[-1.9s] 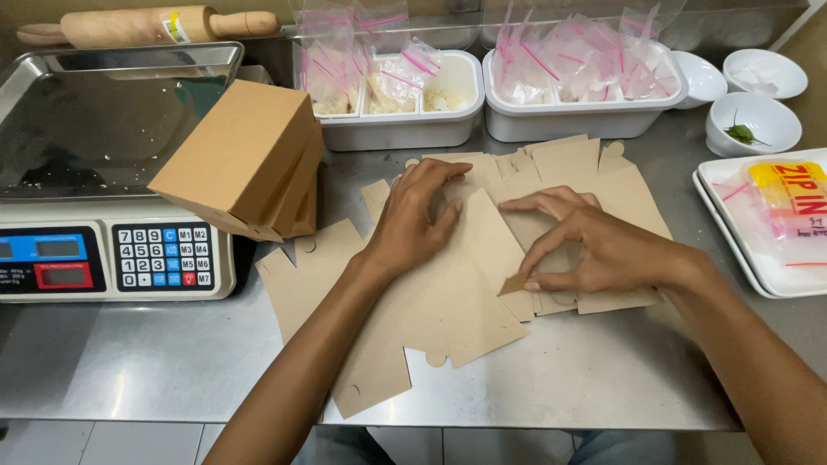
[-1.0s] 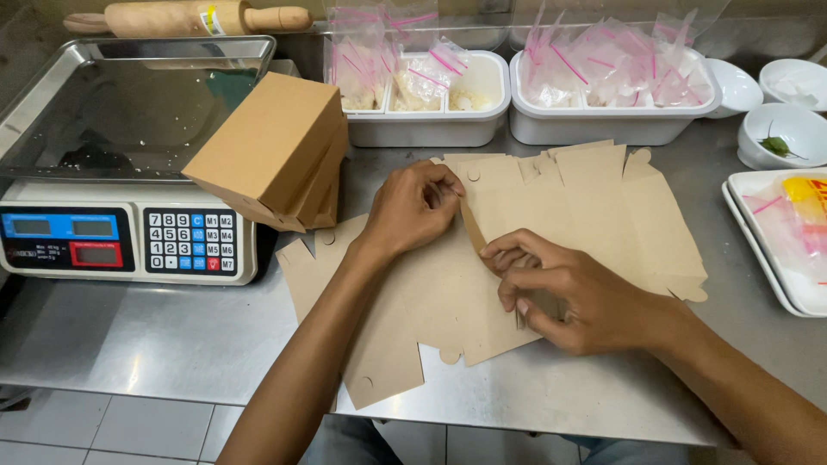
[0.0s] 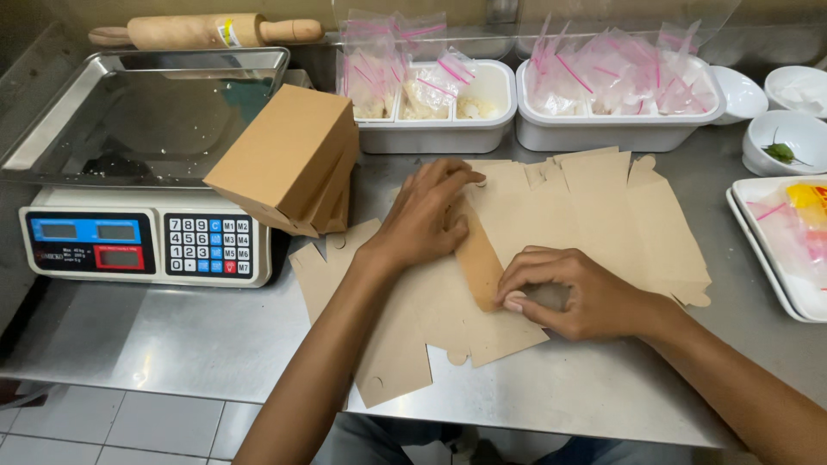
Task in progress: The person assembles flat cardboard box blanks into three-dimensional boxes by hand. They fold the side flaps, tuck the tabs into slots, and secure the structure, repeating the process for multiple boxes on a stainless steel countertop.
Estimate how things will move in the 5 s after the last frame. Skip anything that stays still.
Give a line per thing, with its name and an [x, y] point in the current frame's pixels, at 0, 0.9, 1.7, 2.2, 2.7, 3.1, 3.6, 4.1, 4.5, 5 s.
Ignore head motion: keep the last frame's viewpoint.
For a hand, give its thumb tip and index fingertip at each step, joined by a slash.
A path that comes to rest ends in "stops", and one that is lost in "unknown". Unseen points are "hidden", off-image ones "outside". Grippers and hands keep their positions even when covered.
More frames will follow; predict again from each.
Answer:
left hand: [459, 222]/[482, 180] [496, 303]/[506, 202] stops
right hand: [507, 304]/[494, 305] [508, 298]/[509, 276] [508, 299]/[492, 257] [505, 304]/[487, 246] [490, 313]/[480, 243] [485, 315]/[480, 246] [490, 318]/[482, 251] [511, 304]/[495, 249] [515, 309]/[494, 250] [520, 296]/[490, 249]

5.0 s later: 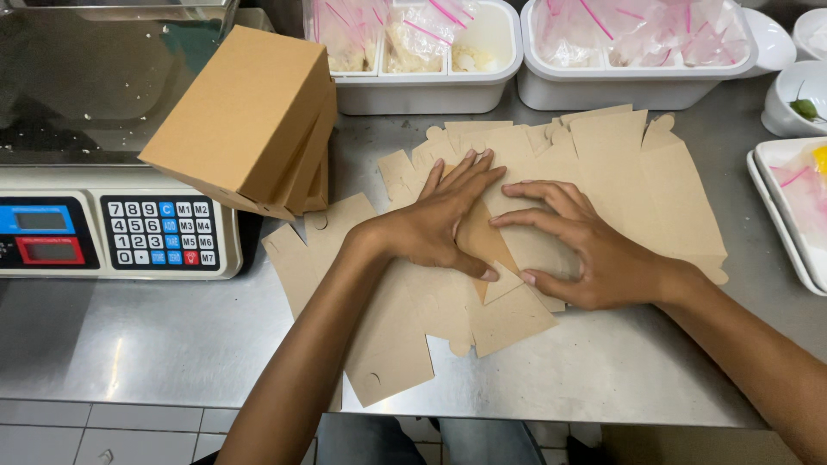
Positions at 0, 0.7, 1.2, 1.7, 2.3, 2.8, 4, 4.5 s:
left hand: [496, 289]/[505, 172] [500, 289]/[506, 172] [501, 291]/[506, 176] [497, 293]/[508, 176] [497, 290]/[509, 176] [499, 290]/[509, 175] [465, 206]/[472, 192] [457, 211]/[465, 198]
right hand: [526, 277]/[493, 226] [524, 282]/[538, 286] [512, 287]/[526, 291] [495, 297]/[502, 299] [490, 298]/[497, 303] [512, 292]/[530, 296] [506, 283]/[494, 266] [504, 279]/[493, 266]

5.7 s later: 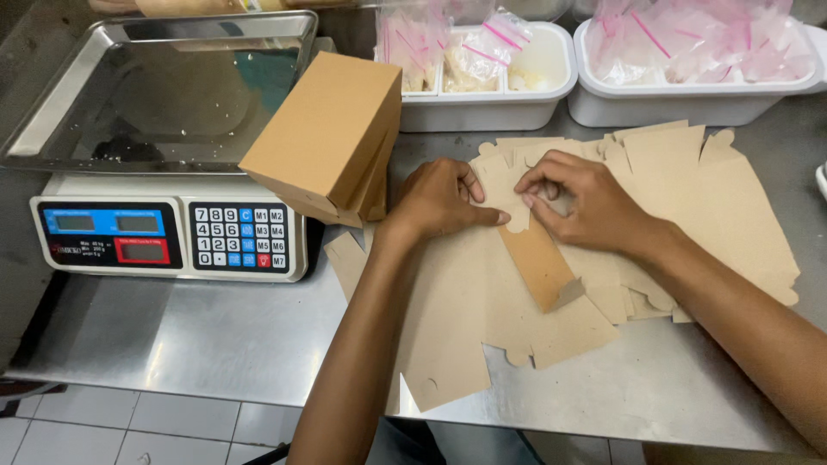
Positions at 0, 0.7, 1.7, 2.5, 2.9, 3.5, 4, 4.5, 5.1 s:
left hand: [496, 220]/[480, 203] [489, 233]/[482, 205] [499, 216]/[480, 200] [494, 215]/[481, 198] [491, 217]/[481, 199] [506, 200]/[507, 200] [495, 206]/[498, 202] [489, 208]/[492, 203] [489, 211]/[491, 206]
right hand: [527, 197]/[518, 188] [505, 205]/[511, 176] [509, 201]/[504, 171] [535, 197]/[508, 179] [531, 201]/[529, 193] [531, 203]/[533, 196] [531, 202]/[531, 197] [529, 201]/[530, 198] [508, 207]/[522, 198]

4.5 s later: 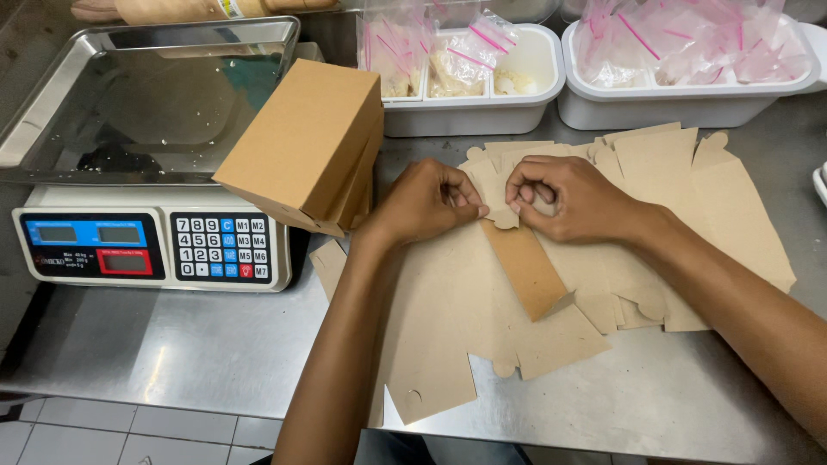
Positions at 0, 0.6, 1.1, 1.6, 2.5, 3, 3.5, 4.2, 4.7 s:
left hand: [478, 215]/[481, 210] [477, 218]/[480, 213] [475, 217]/[479, 198] [474, 217]/[480, 199] [470, 222]/[480, 201] [514, 243]/[483, 211] [507, 199]/[493, 189] [512, 197]/[516, 181] [528, 201]/[529, 189]
right hand: [518, 208]/[519, 204] [497, 213]/[511, 205] [511, 211]/[512, 203] [521, 207]/[506, 193] [500, 213]/[505, 191] [522, 191]/[511, 204] [549, 344]/[573, 306] [584, 297]/[579, 299] [612, 311]/[572, 303]

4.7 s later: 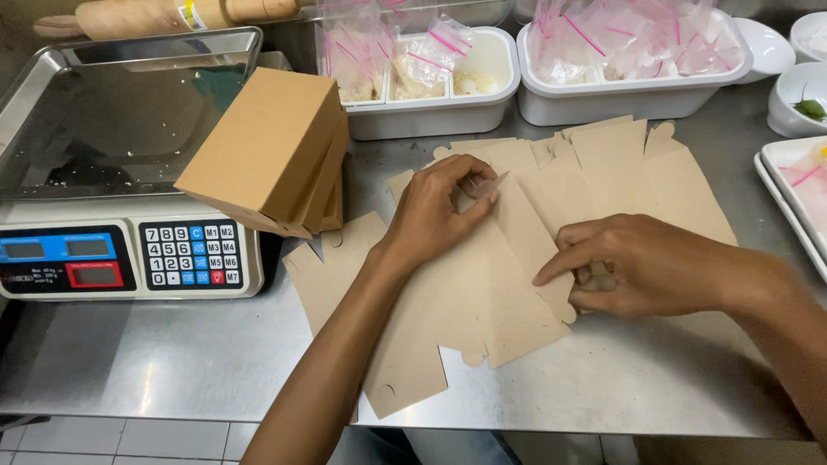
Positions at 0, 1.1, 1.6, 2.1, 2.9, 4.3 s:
left hand: [491, 195]/[491, 184] [488, 193]/[503, 181] [529, 297]/[519, 171] [545, 296]/[524, 177] [540, 279]/[523, 181] [540, 279]/[524, 179]
right hand: [575, 296]/[538, 291] [572, 296]/[550, 296] [566, 296]/[559, 296] [555, 287]/[547, 263] [573, 288]/[558, 219] [570, 290]/[554, 169]

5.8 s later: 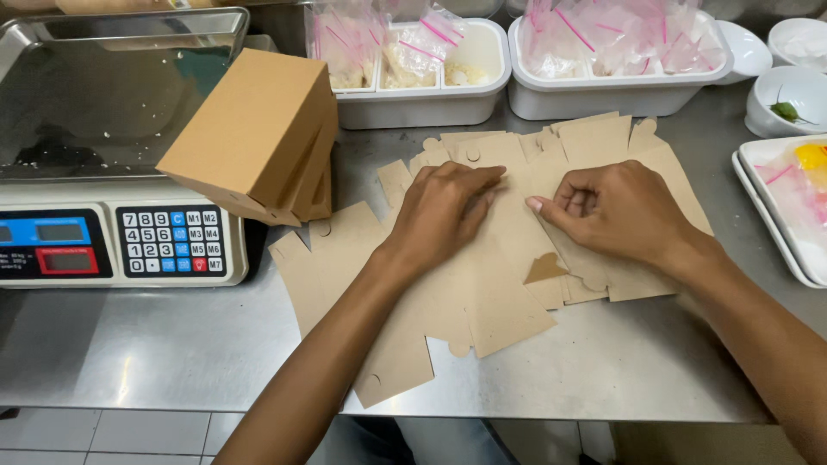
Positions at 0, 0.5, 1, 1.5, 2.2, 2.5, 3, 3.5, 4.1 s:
flat brown cardboard box blank: [426, 274] [433, 268] [432, 263] [438, 261] [468, 270] [498, 288] [501, 288] [545, 290] [619, 191]
left hand: [487, 198]/[502, 172] [461, 161]/[477, 130] [432, 175]/[445, 145] [478, 140]/[483, 106] [419, 203]/[423, 175] [418, 215]/[417, 189] [553, 259]/[544, 196] [562, 208]/[571, 170] [695, 113]/[723, 129]
right hand: [538, 205]/[562, 218] [535, 217]/[522, 195] [528, 214]/[511, 179] [540, 215]/[514, 210] [617, 207]/[590, 233] [646, 240]/[611, 254] [605, 243]/[598, 241] [666, 179]/[632, 167] outside/[704, 92]

